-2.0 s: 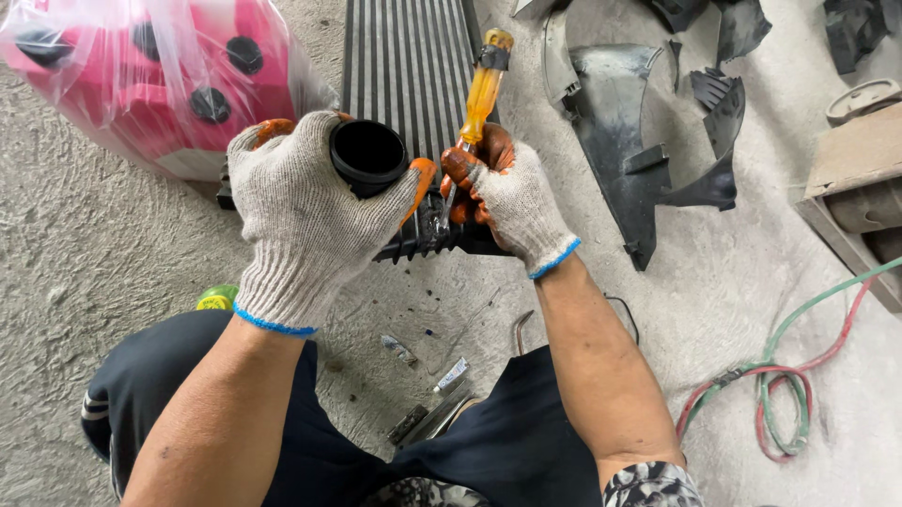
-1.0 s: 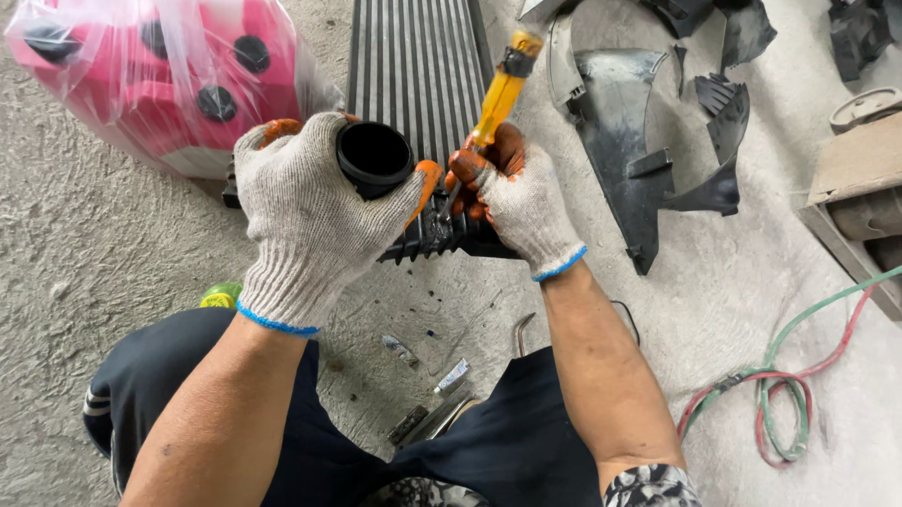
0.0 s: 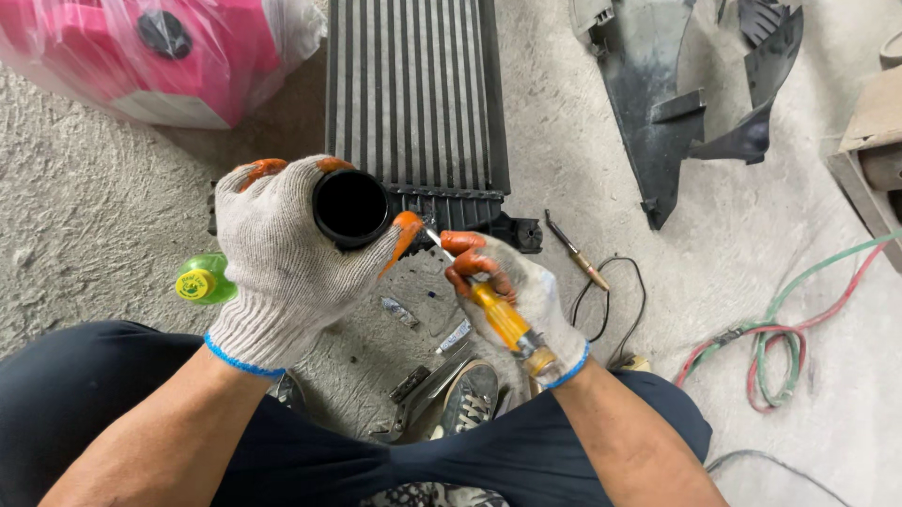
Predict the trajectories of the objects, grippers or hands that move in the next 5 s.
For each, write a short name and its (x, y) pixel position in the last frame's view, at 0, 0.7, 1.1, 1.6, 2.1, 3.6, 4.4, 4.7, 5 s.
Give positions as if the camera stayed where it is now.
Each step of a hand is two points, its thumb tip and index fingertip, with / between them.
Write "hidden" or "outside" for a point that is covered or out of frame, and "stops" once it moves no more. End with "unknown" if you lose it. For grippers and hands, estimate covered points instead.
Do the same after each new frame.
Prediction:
yellow-handled flathead screwdriver: (482, 293) (508, 205) (516, 182) (507, 169) (504, 147) (497, 153) (496, 146) (497, 158) (525, 191)
finned intercooler with black plastic end tank: (414, 113) (408, 114) (411, 116) (416, 116) (419, 117) (410, 123) (408, 123) (405, 123) (403, 129)
right hand: (452, 271)/(456, 255) (474, 214)/(496, 190) (478, 198)/(492, 181) (474, 186)/(485, 176) (468, 167)/(482, 160) (464, 168)/(478, 164) (463, 159)/(480, 157) (466, 175)/(482, 165) (483, 199)/(506, 178)

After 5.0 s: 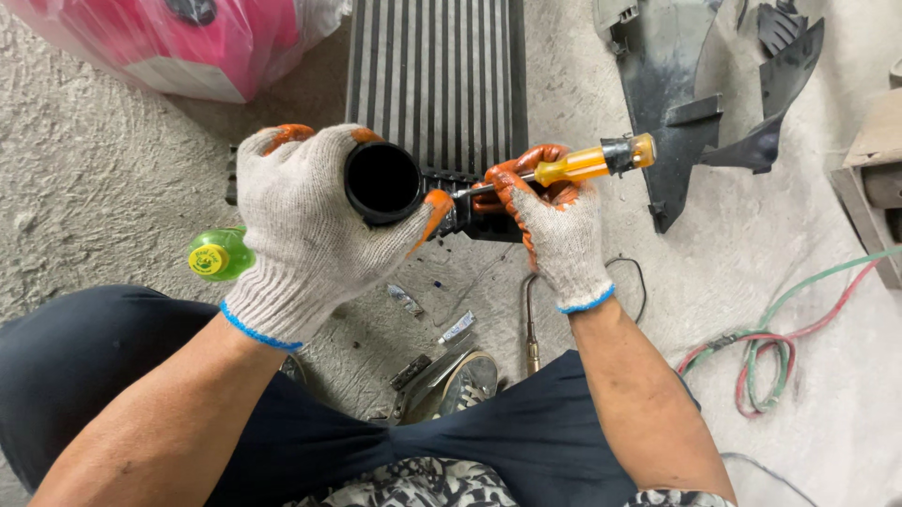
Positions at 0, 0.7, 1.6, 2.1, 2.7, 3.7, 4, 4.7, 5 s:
yellow-handled flathead screwdriver: (547, 173) (546, 180) (544, 173) (546, 172) (523, 265) (465, 326) (457, 329) (440, 297) (453, 301)
left hand: (438, 204)/(375, 147) (436, 202)/(375, 148) (435, 202)/(376, 149) (437, 201)/(373, 147) (440, 203)/(371, 152) (439, 194)/(361, 147) (437, 197)/(360, 154) (437, 195)/(358, 149) (437, 195)/(356, 148)
right hand: (504, 179)/(527, 160) (502, 188)/(527, 163) (501, 177)/(527, 159) (503, 176)/(527, 161) (483, 243)/(494, 233) (458, 291)/(457, 305) (478, 316)/(475, 297) (422, 267)/(430, 258) (471, 275)/(472, 262)

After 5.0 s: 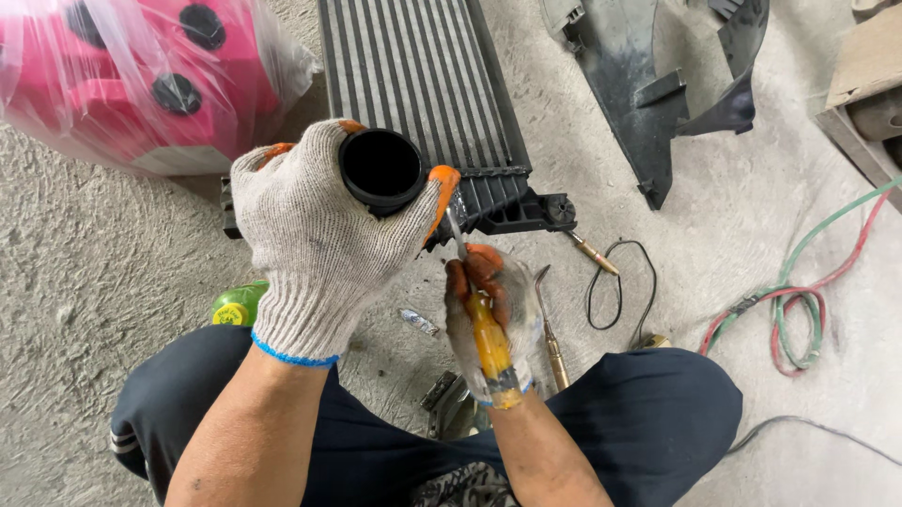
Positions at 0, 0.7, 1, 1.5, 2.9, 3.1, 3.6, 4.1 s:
yellow-handled flathead screwdriver: (478, 307) (488, 304) (483, 296) (465, 295) (493, 290) (491, 282) (502, 278) (557, 229)
finned intercooler with black plastic end tank: (421, 92) (410, 96) (408, 96) (407, 97) (395, 102) stops
right hand: (488, 279)/(487, 265) (471, 287)/(477, 269) (455, 273)/(462, 263) (443, 268)/(447, 261) (466, 259)/(462, 243) (466, 254)/(465, 237) (462, 251)/(465, 234) (509, 221)/(517, 217)

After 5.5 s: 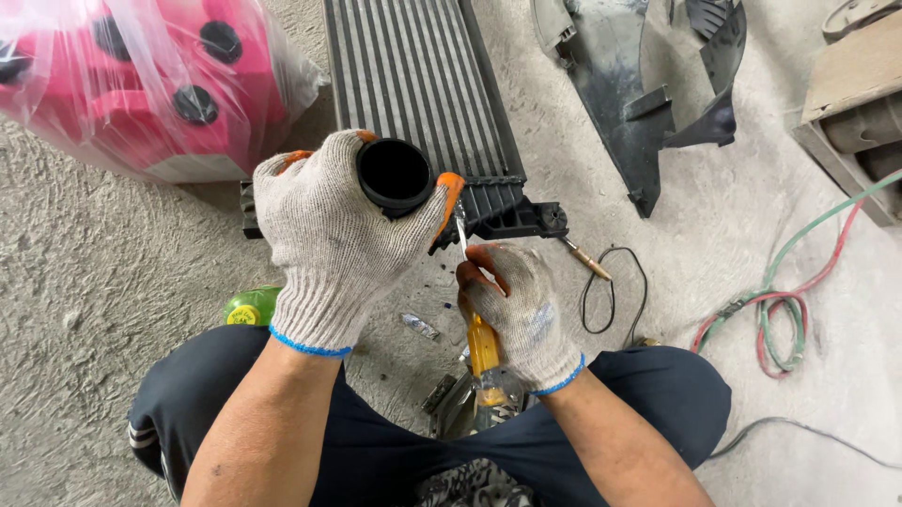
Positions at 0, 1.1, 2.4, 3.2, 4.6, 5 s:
yellow-handled flathead screwdriver: (475, 313) (504, 280) (611, 289) (546, 293) (497, 288) (495, 283)
finned intercooler with black plastic end tank: (420, 99) (409, 98) (453, 118) (452, 102) (435, 94) (431, 96)
right hand: (463, 303)/(460, 269) (480, 245)/(479, 230) (583, 305)/(590, 250) (541, 319)/(540, 263) (500, 315)/(495, 271) (494, 310)/(489, 270)

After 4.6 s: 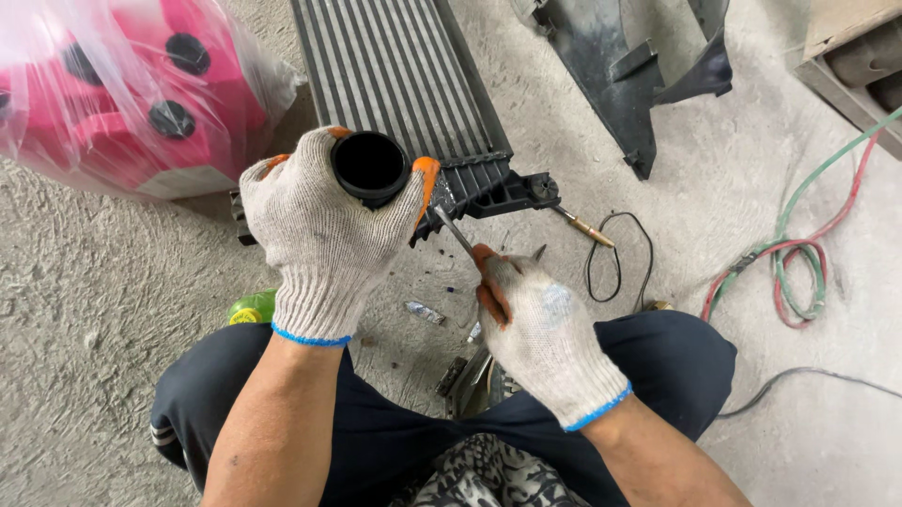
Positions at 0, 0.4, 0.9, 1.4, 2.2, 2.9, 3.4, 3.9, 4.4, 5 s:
yellow-handled flathead screwdriver: (483, 263) (482, 259) (491, 248) (487, 226) (495, 210) (504, 235) (492, 247) (496, 232) (501, 216) (497, 230)
finned intercooler with black plastic end tank: (399, 85) (395, 86) (385, 91) stops
right hand: (489, 288)/(480, 247) (483, 285)/(475, 247) (498, 275)/(490, 244) (498, 252)/(483, 219) (511, 230)/(497, 208) (515, 267)/(504, 227) (503, 274)/(493, 239) (507, 261)/(494, 224) (510, 250)/(497, 217) (512, 263)/(503, 230)

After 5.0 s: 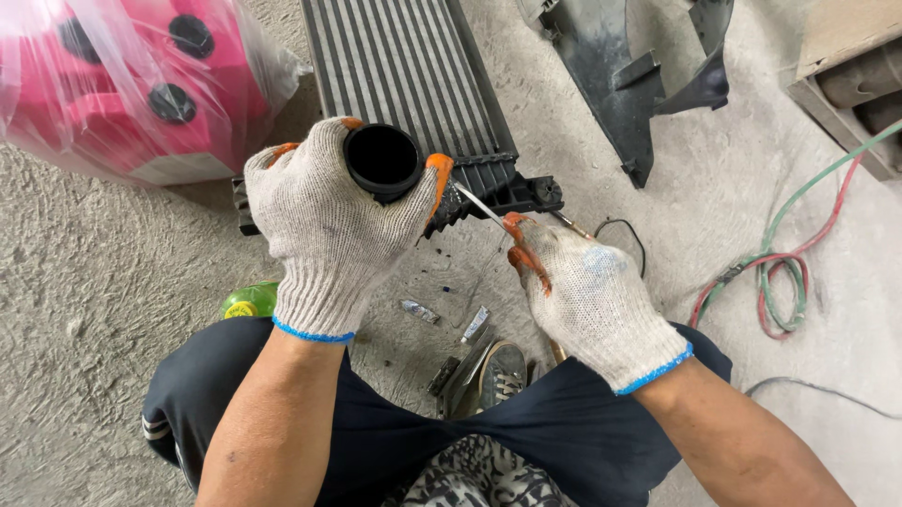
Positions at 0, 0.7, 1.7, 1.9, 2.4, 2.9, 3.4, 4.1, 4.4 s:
yellow-handled flathead screwdriver: (510, 228) (486, 248) (488, 234) (490, 246) (496, 259) (505, 263) (495, 240) (490, 226) (505, 240)
finned intercooler with black plastic end tank: (407, 83) (406, 76) (407, 77) (408, 76) (416, 80) (426, 81) (428, 79) (386, 85) (386, 90)
right hand: (524, 262)/(516, 228) (491, 298)/(488, 260) (498, 269)/(494, 227) (498, 280)/(490, 232) (513, 298)/(499, 255) (518, 298)/(501, 257) (508, 282)/(491, 236) (505, 260)/(490, 220) (512, 275)/(506, 245)

